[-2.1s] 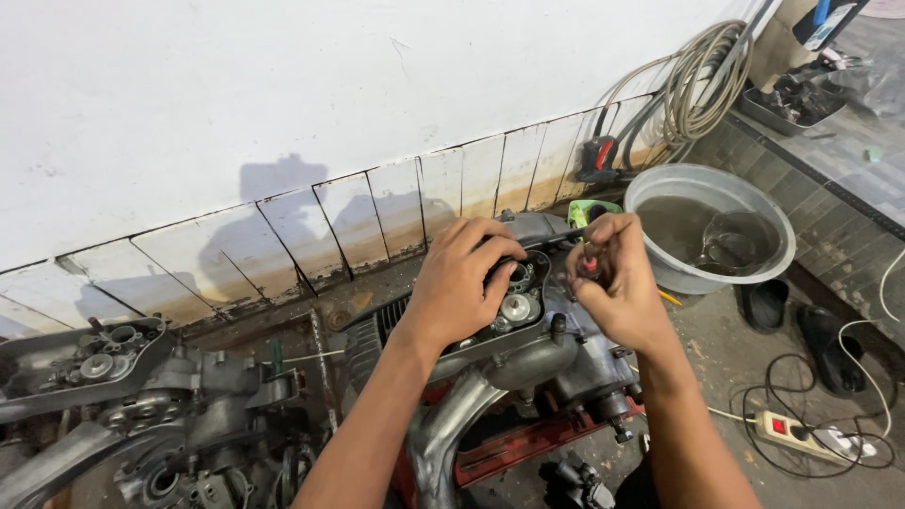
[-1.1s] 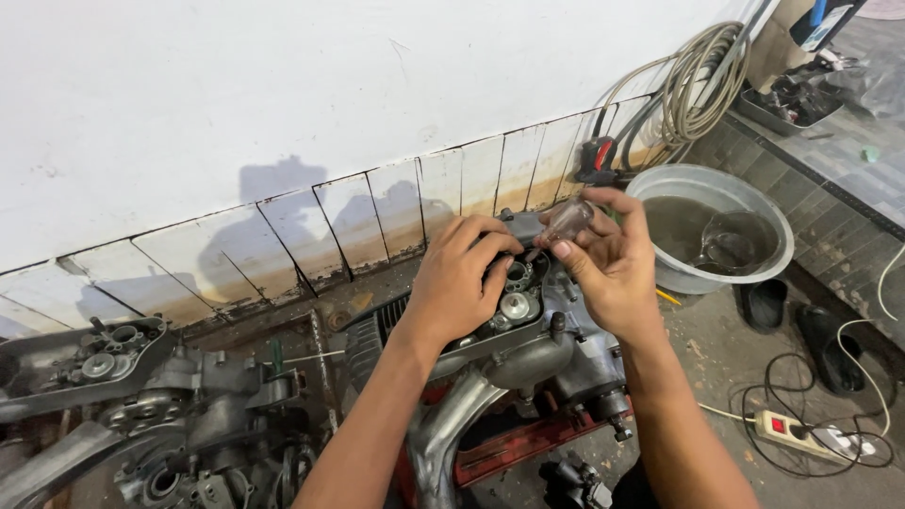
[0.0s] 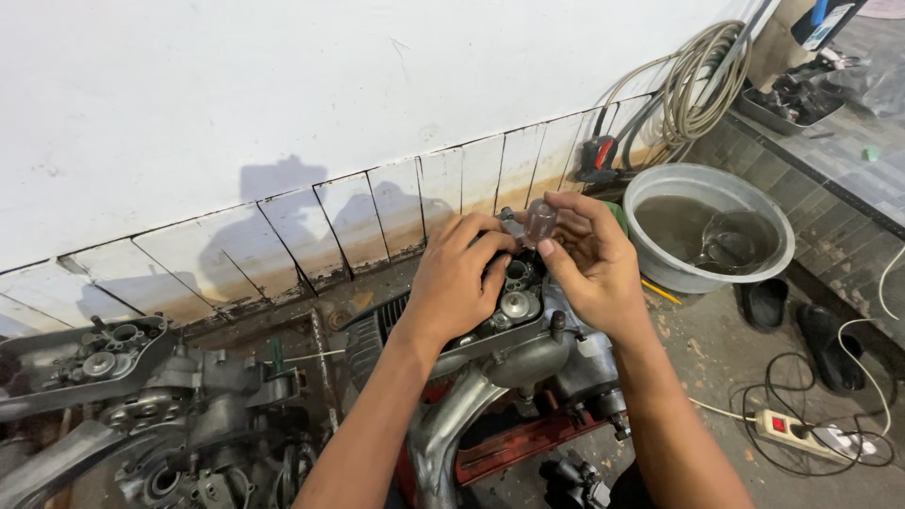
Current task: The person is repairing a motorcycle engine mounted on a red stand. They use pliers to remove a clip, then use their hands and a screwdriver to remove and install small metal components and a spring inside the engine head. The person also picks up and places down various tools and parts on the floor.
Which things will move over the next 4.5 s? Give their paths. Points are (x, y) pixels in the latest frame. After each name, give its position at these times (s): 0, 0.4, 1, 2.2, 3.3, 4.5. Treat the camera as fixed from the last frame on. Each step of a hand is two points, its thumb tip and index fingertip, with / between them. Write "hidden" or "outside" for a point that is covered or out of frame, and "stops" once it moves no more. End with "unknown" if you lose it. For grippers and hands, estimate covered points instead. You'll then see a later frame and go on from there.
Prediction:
right hand: (537, 242)/(547, 189) (541, 240)/(550, 199) (530, 246)/(542, 205) stops

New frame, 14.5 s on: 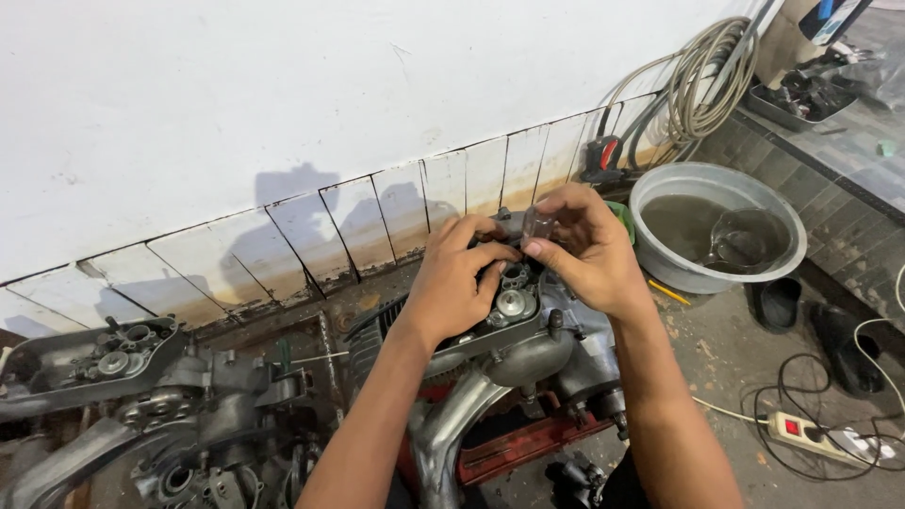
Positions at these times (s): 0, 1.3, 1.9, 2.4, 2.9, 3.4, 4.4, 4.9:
clear-handled screwdriver: (536, 229) (530, 228) (534, 227) (536, 224) (596, 218) (561, 258) (609, 345) hidden
left hand: (503, 261)/(512, 262) (502, 260)/(513, 261) (503, 262)/(515, 260) (502, 261)/(514, 260) (443, 213)/(457, 197) (395, 328)/(398, 303) (471, 366)/(441, 329) (453, 379)/(439, 339)
right hand: (531, 245)/(544, 205) (526, 245)/(524, 203) (526, 240)/(536, 202) (523, 233)/(540, 201) (616, 206)/(625, 164) (583, 251)/(593, 215) (608, 336)/(601, 306) (510, 465)/(509, 456)

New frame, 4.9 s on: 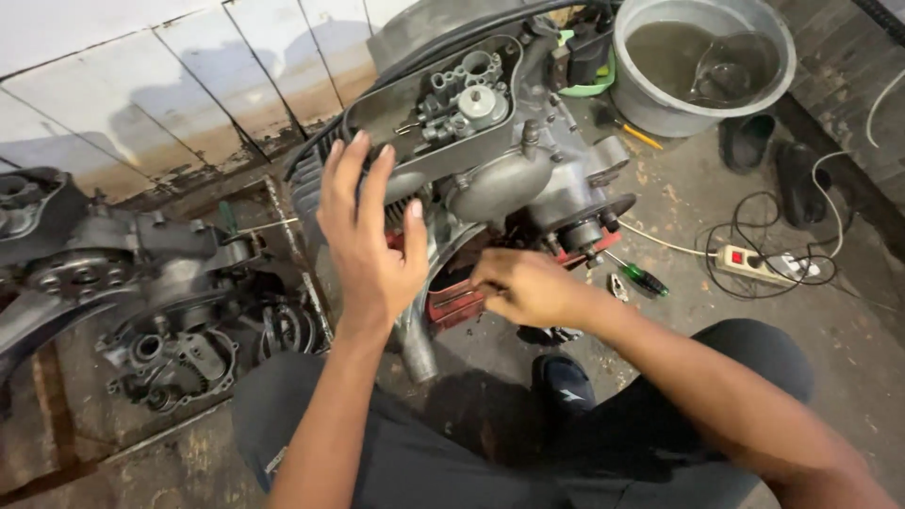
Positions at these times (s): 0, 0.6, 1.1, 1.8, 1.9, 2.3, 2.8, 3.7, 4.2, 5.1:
clear-handled screwdriver: hidden hidden (474, 292) (543, 25) (528, 2) (503, 7) (498, 23) (498, 27) (486, 27) (506, 20)
left hand: (415, 201)/(394, 151) (407, 198)/(394, 143) (403, 197)/(391, 146) (397, 42)/(417, 23) (410, 43)/(424, 30) (413, 64)/(425, 47) (413, 66)/(426, 52) (410, 68)/(426, 53) stops
right hand: (482, 295)/(480, 287) (456, 298)/(454, 287) (462, 306)/(437, 285) (543, 36)/outside (522, 3)/outside (469, 27)/outside (465, 42)/(466, 1) (466, 33)/(456, 22) (448, 36)/(470, 32) (465, 30)/(453, 24)

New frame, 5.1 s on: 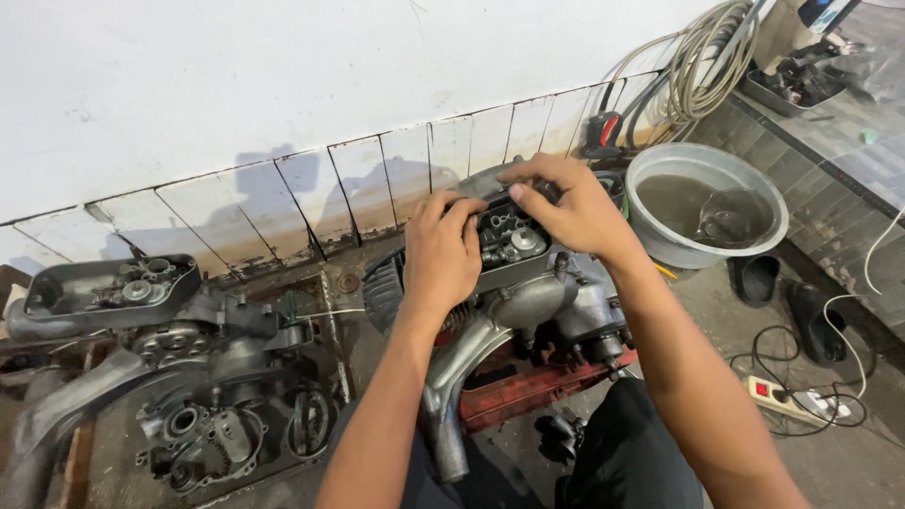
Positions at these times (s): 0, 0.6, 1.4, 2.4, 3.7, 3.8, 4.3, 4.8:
left hand: (469, 214)/(484, 207) (473, 235)/(505, 224) (475, 228)/(486, 200) (472, 225)/(486, 197) (469, 225)/(482, 199) (469, 224)/(483, 198) (467, 224)/(479, 202) (454, 222)/(471, 206)

